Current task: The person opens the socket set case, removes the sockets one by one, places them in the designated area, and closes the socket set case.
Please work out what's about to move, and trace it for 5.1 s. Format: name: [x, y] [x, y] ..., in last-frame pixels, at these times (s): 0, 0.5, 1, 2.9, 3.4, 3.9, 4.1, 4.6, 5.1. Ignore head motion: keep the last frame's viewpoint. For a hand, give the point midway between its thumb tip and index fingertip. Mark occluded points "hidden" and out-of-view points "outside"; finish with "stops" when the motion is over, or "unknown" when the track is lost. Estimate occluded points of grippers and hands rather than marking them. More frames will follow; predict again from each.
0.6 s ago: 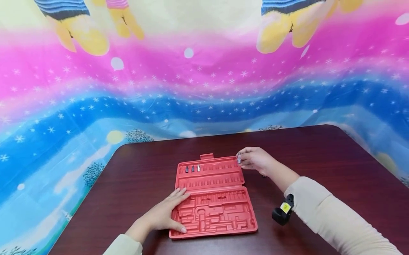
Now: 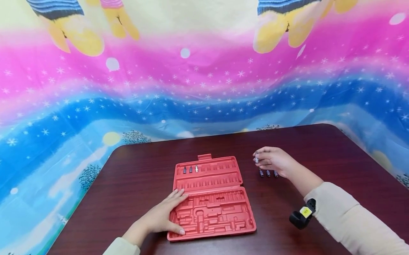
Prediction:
metal bit socket: [257, 159] [278, 162] [290, 168] [290, 173] stops
right hand: [257, 156] [278, 158] [290, 164] [289, 172] [290, 171] [289, 166] [283, 164] [262, 164] [238, 162]

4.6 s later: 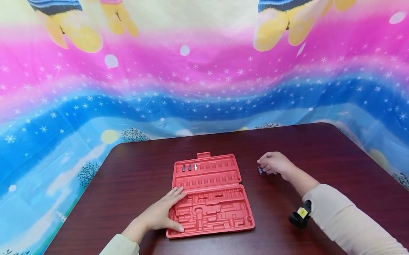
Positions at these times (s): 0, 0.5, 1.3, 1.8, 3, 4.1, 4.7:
shiny metal bit socket: [196, 167] [196, 167] [196, 167] [196, 167] [196, 167] [197, 165] [211, 164]
right hand: [261, 162] [237, 160] [210, 161] [199, 162] [196, 165] [199, 161] [212, 160]

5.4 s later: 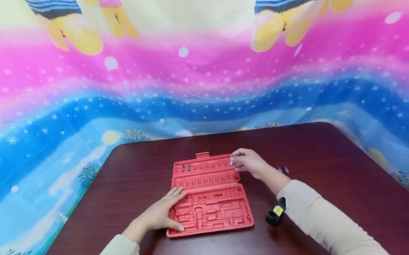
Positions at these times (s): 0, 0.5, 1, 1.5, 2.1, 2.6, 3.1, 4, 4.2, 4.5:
shiny metal bit socket: [231, 161] [254, 161] [274, 160] [287, 161] [294, 169] stops
right hand: [233, 159] [255, 157] [276, 155] [289, 158] [295, 167] [295, 168] [297, 169] [295, 169] [295, 167] [296, 159]

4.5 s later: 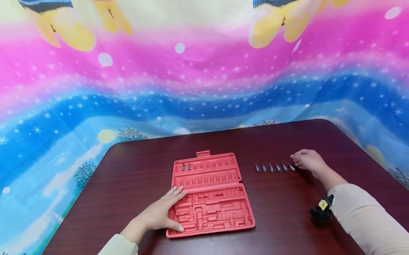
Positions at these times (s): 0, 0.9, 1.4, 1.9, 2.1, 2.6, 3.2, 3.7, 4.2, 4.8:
metal bit socket: [189, 167] [189, 167] [189, 167] [189, 167] [189, 167] [189, 167] [190, 166] [190, 167] [191, 165] [196, 161]
right hand: [294, 157] [251, 158] [224, 158] [203, 160] [198, 160] [191, 161] [187, 160] [189, 163] [189, 164] [195, 158]

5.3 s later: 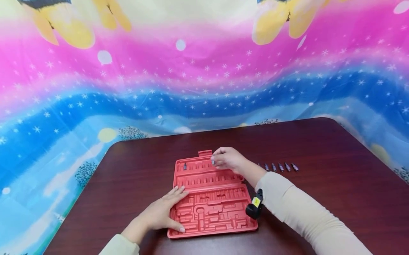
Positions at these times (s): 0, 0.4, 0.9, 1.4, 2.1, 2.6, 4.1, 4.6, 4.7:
metal bit socket: [213, 161] [229, 159] [245, 160] [267, 160] [296, 157] [303, 161] [303, 166] stops
right hand: [214, 158] [230, 157] [247, 159] [269, 160] [297, 156] [305, 160] [305, 167] [307, 157] [303, 157]

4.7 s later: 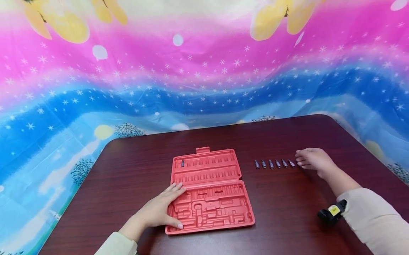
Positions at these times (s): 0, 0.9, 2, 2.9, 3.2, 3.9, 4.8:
metal bit socket: [182, 164] [182, 164] [182, 164] [182, 164] [183, 163] [183, 163] [187, 156]
right hand: [300, 153] [241, 157] [191, 157] [182, 156] [182, 157] [182, 162] [188, 153]

